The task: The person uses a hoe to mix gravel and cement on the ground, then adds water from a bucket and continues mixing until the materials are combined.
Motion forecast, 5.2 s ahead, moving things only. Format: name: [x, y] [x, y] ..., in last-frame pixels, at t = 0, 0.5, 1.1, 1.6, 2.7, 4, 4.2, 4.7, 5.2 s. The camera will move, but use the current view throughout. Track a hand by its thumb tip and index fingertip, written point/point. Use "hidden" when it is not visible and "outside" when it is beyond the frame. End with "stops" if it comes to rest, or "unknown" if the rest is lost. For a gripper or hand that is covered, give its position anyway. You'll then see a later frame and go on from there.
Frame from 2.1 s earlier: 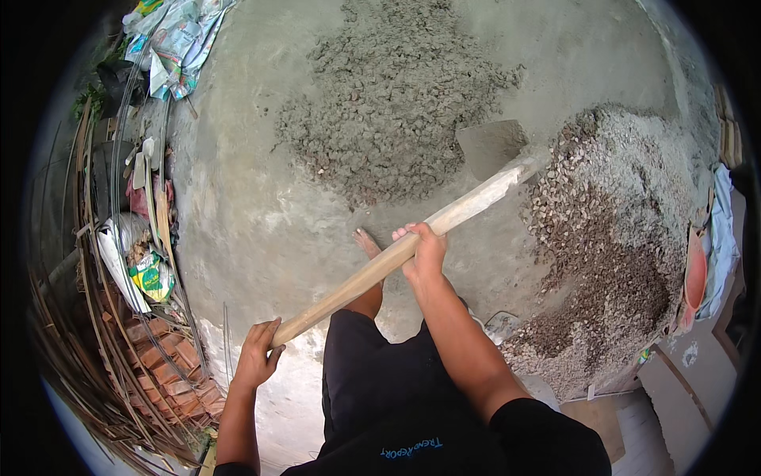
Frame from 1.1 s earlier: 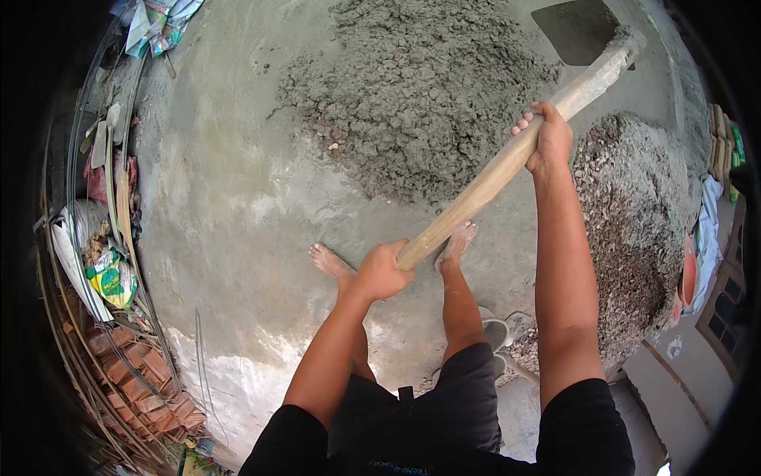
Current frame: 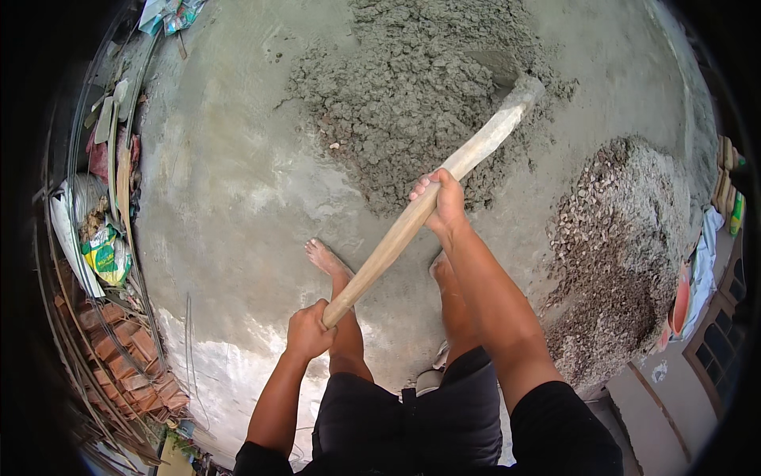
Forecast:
wooden-handled hoe: [449, 176] [437, 177] [427, 127] [448, 160] [548, 254] [596, 275] stops
left hand: [332, 325]/[326, 314] [345, 342]/[339, 333] [363, 309]/[359, 298] [332, 329]/[328, 318] [508, 381]/[517, 339] [246, 359]/[256, 328] [312, 397]/[316, 371] [471, 456]/[483, 442] outside/[499, 465]
right hand: [430, 172]/[429, 174] [405, 197]/[408, 198] [406, 131]/[407, 134] [421, 167]/[423, 169] [567, 222]/[564, 223] [400, 448]/[396, 444] [422, 460]/[426, 454] [409, 463]/[407, 460] outside

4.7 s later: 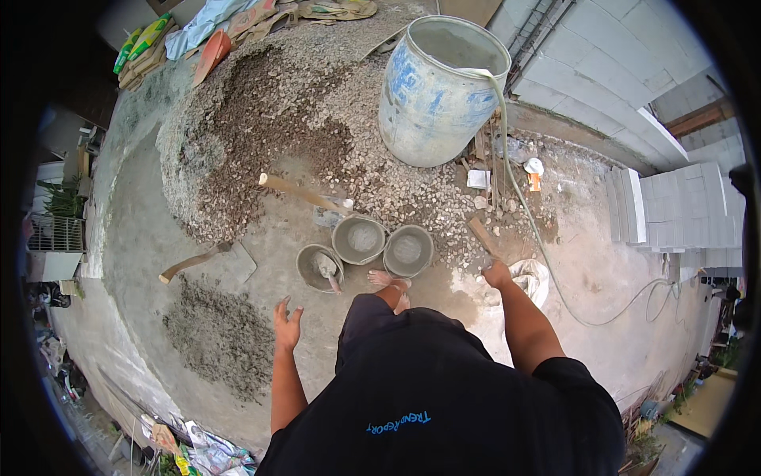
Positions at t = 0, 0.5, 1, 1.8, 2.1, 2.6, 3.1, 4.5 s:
pale green water bucket with a white rim: hidden [450, 66] [450, 66] [431, 86] [425, 111] [430, 126] [441, 102] [348, 195]
left hand: [300, 307]/[289, 297] [369, 202]/[363, 199] [417, 40]/[394, 36] [412, 50]/[399, 46] [414, 49]/[402, 46] [414, 49]/[402, 44] [417, 44]/[403, 46] [436, 437]/[439, 432]
right hand: [479, 271]/[485, 267] [535, 226]/[534, 224] [463, 42]/[465, 53] [442, 90]/[436, 82] [435, 102]/[426, 95] [445, 117]/[440, 114] [458, 101]/[456, 102] [387, 185]/[380, 181]

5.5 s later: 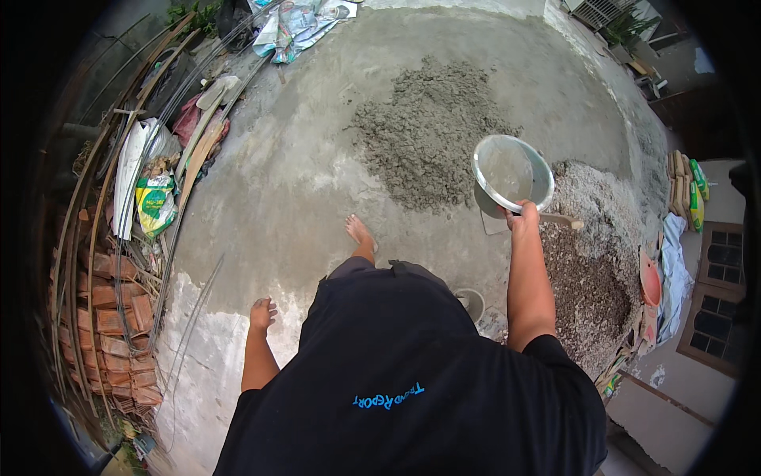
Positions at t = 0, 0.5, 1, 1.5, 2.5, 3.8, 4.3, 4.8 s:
pale green water bucket with a white rim: [511, 175] [514, 139] [514, 141] [514, 135] [537, 121] [507, 211] [505, 220] [456, 223]
left hand: [268, 296]/[271, 299] [248, 257]/[250, 263] [285, 240]/[285, 246] [290, 233]/[290, 240] [287, 231]/[287, 237] [291, 189]/[287, 194] [271, 172]/[270, 178] [264, 66]/[262, 79]
right hand: [518, 200]/[520, 200] [524, 155]/[527, 156] [526, 154]/[528, 155] [531, 145]/[532, 147] [542, 142]/[549, 145] [507, 232]/[510, 237] [497, 241]/[501, 248] [442, 240]/[447, 250]

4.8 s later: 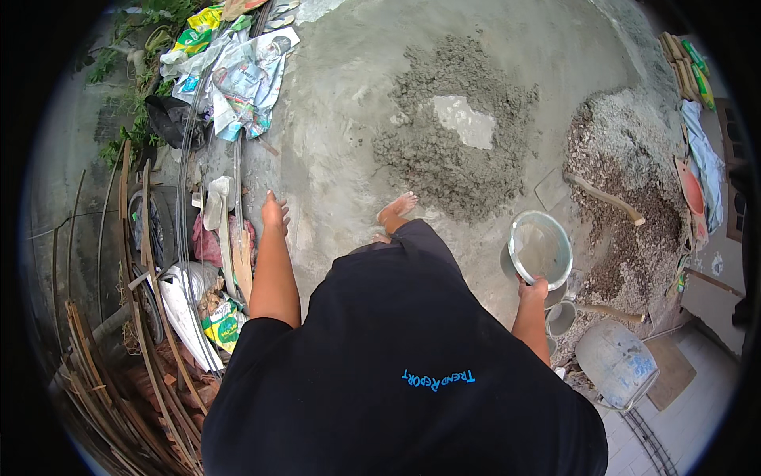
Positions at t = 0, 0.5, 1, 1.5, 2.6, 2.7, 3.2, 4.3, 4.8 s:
pale green water bucket with a white rim: [539, 250] [519, 246] [512, 281] [489, 304] [486, 310] [478, 307] [459, 311] [464, 298] [448, 317]
left hand: [271, 191]/[275, 198] [251, 142]/[265, 152] [241, 154]/[249, 160] [362, 32]/[362, 47] [300, 94]/[299, 110] [303, 77]/[303, 93] [314, 68]/[316, 83] [303, 53]/[310, 69] [328, 60]/[330, 77]
right hand: [535, 275]/[538, 275] [510, 269]/[513, 271] [504, 304]/[506, 306] [473, 323]/[473, 324] [460, 330]/[464, 331] [451, 326]/[455, 328] [438, 325]/[442, 322] [442, 315]/[445, 317] [425, 335]/[427, 334]

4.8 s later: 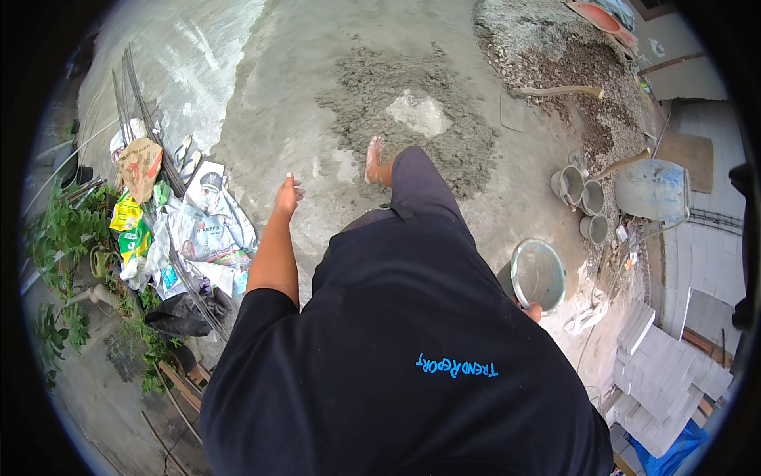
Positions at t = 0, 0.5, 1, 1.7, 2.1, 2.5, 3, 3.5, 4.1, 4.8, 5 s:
pale green water bucket with a white rim: [535, 276] [542, 236] [518, 175] [542, 154] [562, 192] [560, 190] [542, 141] [525, 95] [511, 53] [484, 32] [478, 26]
left hand: [290, 172]/[300, 182] [285, 256]/[298, 266] [315, 256]/[325, 261] [375, 304]/[382, 305] [361, 278]/[367, 281] [365, 268]/[369, 273] [367, 303]/[373, 306] [376, 336]/[383, 335] [374, 338]/[382, 340] [335, 341]/[346, 344] [332, 342]/[345, 345]
right hand: [532, 302]/[531, 299] [544, 264]/[545, 262] [530, 185]/[529, 184] [554, 177]/[552, 175] [568, 214]/[567, 212] [569, 211]/[567, 209] [555, 152]/[554, 150] [541, 100]/[548, 91] [530, 59]/[535, 51] [501, 34]/[512, 28] [496, 29]/[508, 21]

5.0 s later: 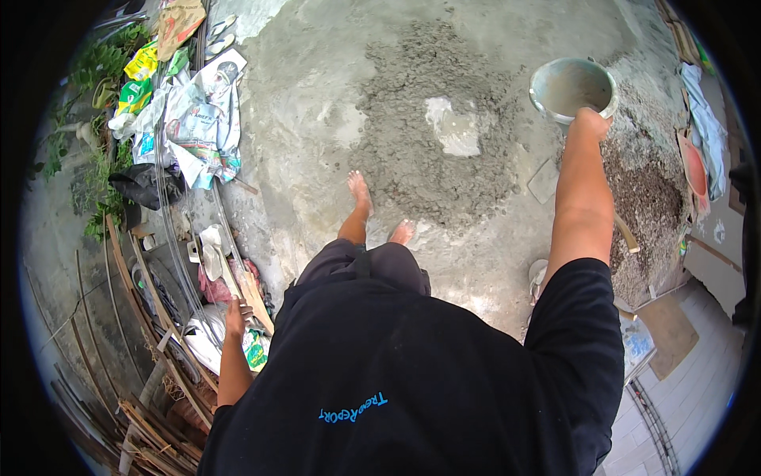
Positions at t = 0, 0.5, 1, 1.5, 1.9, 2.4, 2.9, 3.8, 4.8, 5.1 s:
wooden-handled hoe: [617, 221] [617, 221] [617, 221] [617, 221] [617, 221] [617, 221] [617, 221] [568, 230] [493, 229] [478, 231]
pale green water bucket with a white rim: [573, 92] [582, 99] [533, 246] [489, 330] [492, 357] [531, 356] [577, 273] [577, 246] stops
left hand: [234, 295]/[246, 301] [240, 301]/[250, 306] [243, 301]/[253, 305] [298, 244]/[297, 244] [401, 266]/[392, 254] [319, 330]/[312, 327] [608, 272]/[610, 260] [556, 295]/[569, 276] [422, 310]/[424, 296] [413, 326]/[412, 318]
right hand: [587, 112]/[607, 114] [584, 124]/[598, 131] [525, 266]/[524, 267] [473, 341]/[476, 337] [476, 364]/[475, 361] [514, 368]/[515, 365] [561, 287]/[561, 287] [559, 223]/[545, 218] [501, 219]/[501, 216] [482, 226]/[487, 222]

